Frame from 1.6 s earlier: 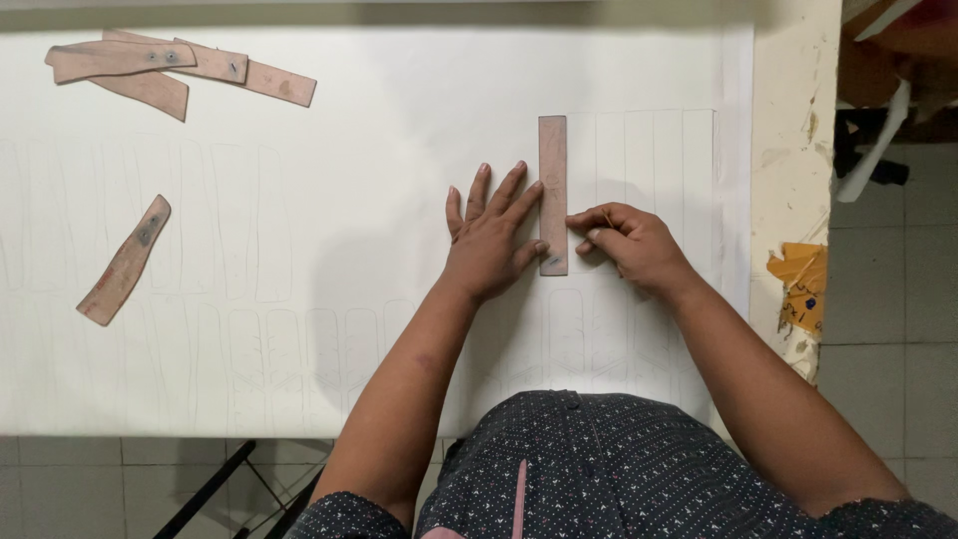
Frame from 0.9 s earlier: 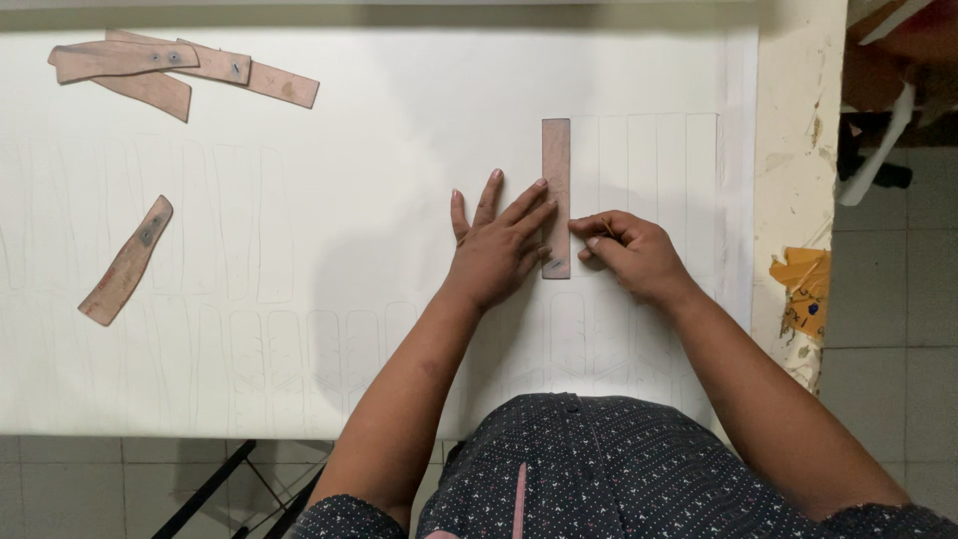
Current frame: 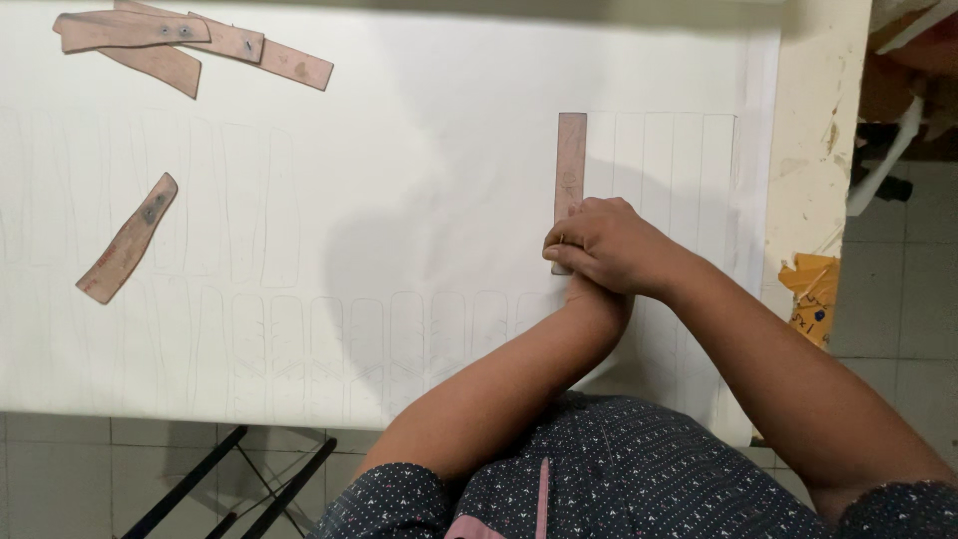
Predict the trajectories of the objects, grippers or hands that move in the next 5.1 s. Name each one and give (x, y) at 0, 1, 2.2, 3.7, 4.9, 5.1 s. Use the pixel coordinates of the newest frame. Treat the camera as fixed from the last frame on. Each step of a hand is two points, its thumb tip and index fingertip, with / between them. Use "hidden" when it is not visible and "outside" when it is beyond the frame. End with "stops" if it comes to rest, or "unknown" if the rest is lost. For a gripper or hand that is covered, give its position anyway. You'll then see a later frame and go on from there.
rectangular brown template with red lettering: (569, 192) (571, 186) (563, 191) (537, 191) stops
thin marking pen: hidden hidden hidden hidden (571, 240) (548, 220)
left hand: (610, 290)/(618, 249) (591, 232)/(580, 216) (545, 243)/(552, 188) (528, 248)/(535, 191) (518, 242)/(533, 208) (575, 229)/(576, 219)
right hand: (549, 252)/(555, 253) (591, 94)/(592, 105) (591, 239)/(583, 220) (567, 253)/(552, 225) (580, 245)/(582, 244) (549, 223)/(550, 218)

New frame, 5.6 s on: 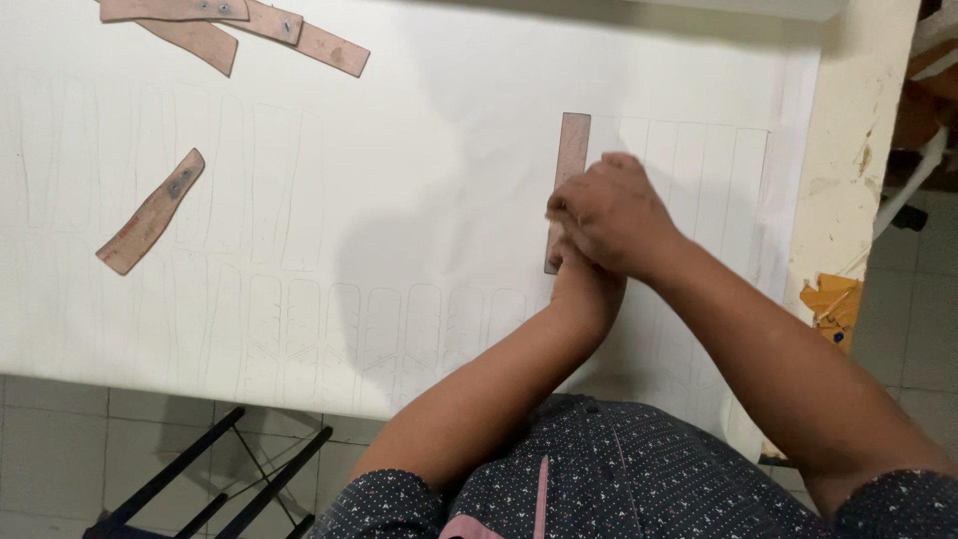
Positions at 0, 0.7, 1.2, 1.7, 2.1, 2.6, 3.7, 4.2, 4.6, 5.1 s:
rectangular brown template with red lettering: (567, 189) (569, 185) (574, 181) (541, 171) (531, 186) (538, 188) stops
thin marking pen: (577, 174) (574, 107) (571, 175) (569, 250) hidden hidden hidden (538, 266) (553, 262) (547, 202)
left hand: (584, 280)/(586, 264) (594, 238)/(565, 186) (576, 252)/(574, 247) (496, 208)/(489, 167) (519, 233)/(517, 172) (526, 239)/(525, 175) (527, 243)/(527, 176) (523, 232)/(539, 184) (512, 221)/(536, 192) (586, 259)/(588, 236)
right hand: (555, 218)/(560, 220) (579, 97)/(579, 106) (586, 125)/(592, 97) (533, 247)/(539, 240) (562, 236)/(558, 201) (553, 244)/(551, 202) (567, 222)/(562, 214) (541, 270)/(538, 262) (556, 264)/(560, 261) (511, 240)/(516, 240)

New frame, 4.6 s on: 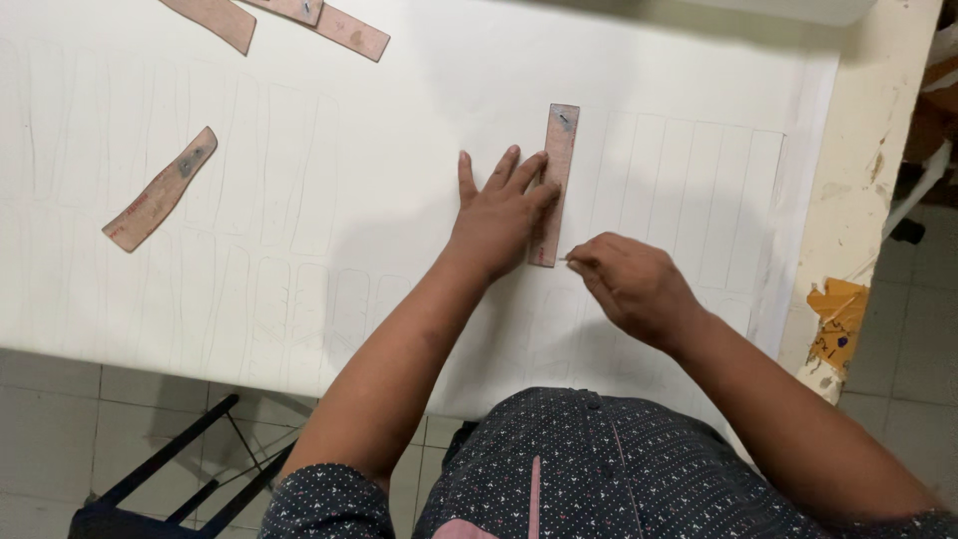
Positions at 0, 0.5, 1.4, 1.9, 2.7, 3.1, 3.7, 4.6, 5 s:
rectangular brown template with red lettering: (554, 184) (552, 181) (556, 172) (556, 183) (522, 181) stops
thin marking pen: (569, 260) (566, 200) (561, 98) hidden hidden hidden hidden hidden hidden
left hand: (527, 218)/(552, 190) (597, 260)/(599, 237) (582, 209)/(549, 161) (540, 227)/(547, 193) (507, 229)/(513, 175) (512, 233)/(515, 178) (509, 231)/(514, 179) (555, 251)/(544, 221) (567, 274)/(570, 247)
right hand: (573, 262)/(576, 260) (527, 237)/(531, 238) (567, 87)/(570, 94) (590, 191)/(575, 191) (557, 230)/(537, 212) (557, 230)/(538, 213) (553, 237)/(539, 215) (517, 180)/(520, 182) (494, 240)/(500, 239)

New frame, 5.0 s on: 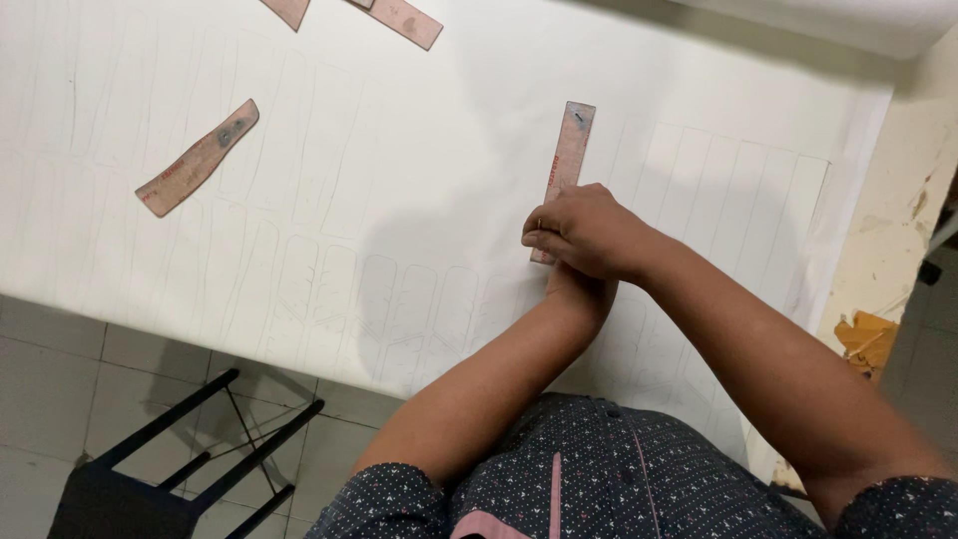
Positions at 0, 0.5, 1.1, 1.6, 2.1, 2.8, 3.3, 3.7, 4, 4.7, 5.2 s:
rectangular brown template with red lettering: (563, 181) (564, 177) (564, 165) (561, 166) (555, 183) (553, 184) (542, 182) stops
thin marking pen: hidden hidden (576, 97) (602, 107) (560, 254) (572, 270) hidden hidden hidden hidden hidden
left hand: (590, 281)/(595, 255) (584, 275)/(591, 249) (591, 211)/(569, 167) (568, 220)/(567, 212) (550, 210)/(550, 207) (539, 216)/(547, 207) (491, 283)/(488, 253) (446, 298)/(435, 259) (441, 302)/(431, 263) (410, 307)/(425, 273) (241, 210)/(211, 176)
right hand: (528, 240)/(532, 240) (535, 226)/(541, 229) (580, 84)/(583, 91) (608, 92)/(612, 100) (576, 252)/(573, 247) (578, 266)/(581, 268) (615, 280)/(617, 255) (613, 270)/(613, 247) (612, 273)/(612, 250) (638, 284)/(639, 263) (670, 295)/(678, 274)

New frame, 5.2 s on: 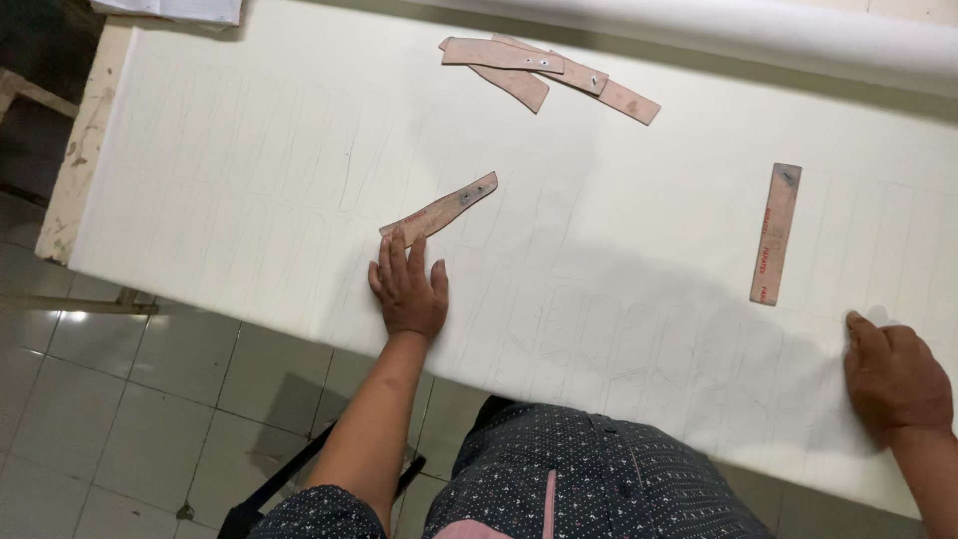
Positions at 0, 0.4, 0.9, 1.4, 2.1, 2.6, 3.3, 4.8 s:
rectangular brown template with red lettering: (775, 234) (775, 234) (775, 234) (775, 234) (810, 238) (838, 242) stops
curved brown template with two dots: (501, 55) (501, 55) (501, 55) (501, 55) (501, 55) (501, 55) (485, 49) (545, 7)
flared curved brown template: (509, 82) (509, 82) (509, 82) (509, 82) (509, 82) (509, 82) (509, 82) (643, 184)
left hand: (439, 265)/(416, 236) (425, 272)/(407, 242) (415, 281)/(397, 250) (411, 283)/(393, 251) (413, 282)/(395, 252) (417, 243)/(395, 215) (427, 246)/(404, 216) (420, 241)/(398, 209)
right hand: (853, 348)/(857, 326) (844, 351)/(844, 327) (845, 362)/(839, 329) (784, 339)/(802, 324) (782, 300)/(821, 294) (692, 216)/(702, 207) (539, 83)/(542, 60) (658, 230)/(666, 228)

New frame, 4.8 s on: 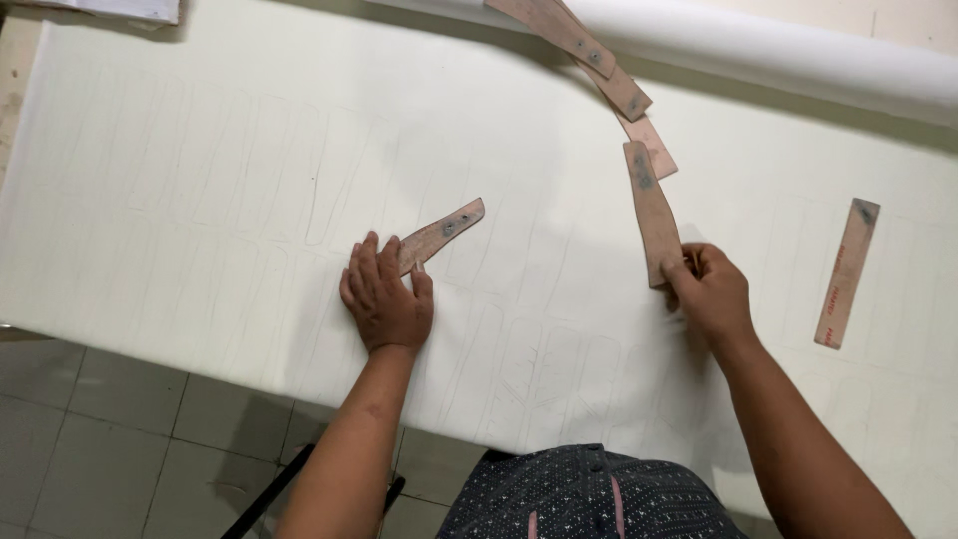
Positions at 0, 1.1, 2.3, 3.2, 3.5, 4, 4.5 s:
rectangular brown template with red lettering: (846, 273) (846, 273) (738, 277) stops
thin marking pen: hidden (582, 276) hidden hidden hidden hidden (744, 356)
flared curved brown template: (654, 214) (489, 246) stops
left hand: (417, 271)/(392, 238) (412, 273)/(387, 247) (710, 328)/(724, 262) (713, 325)/(719, 262) (712, 329)/(722, 264) (710, 331)/(725, 273) (713, 333)/(727, 277)
right hand: (669, 261)/(674, 257) (563, 279)/(586, 244) (758, 311)/(756, 302) (755, 327)/(735, 301) (751, 329)/(736, 301) (758, 329)/(743, 318) (754, 358)/(736, 354)

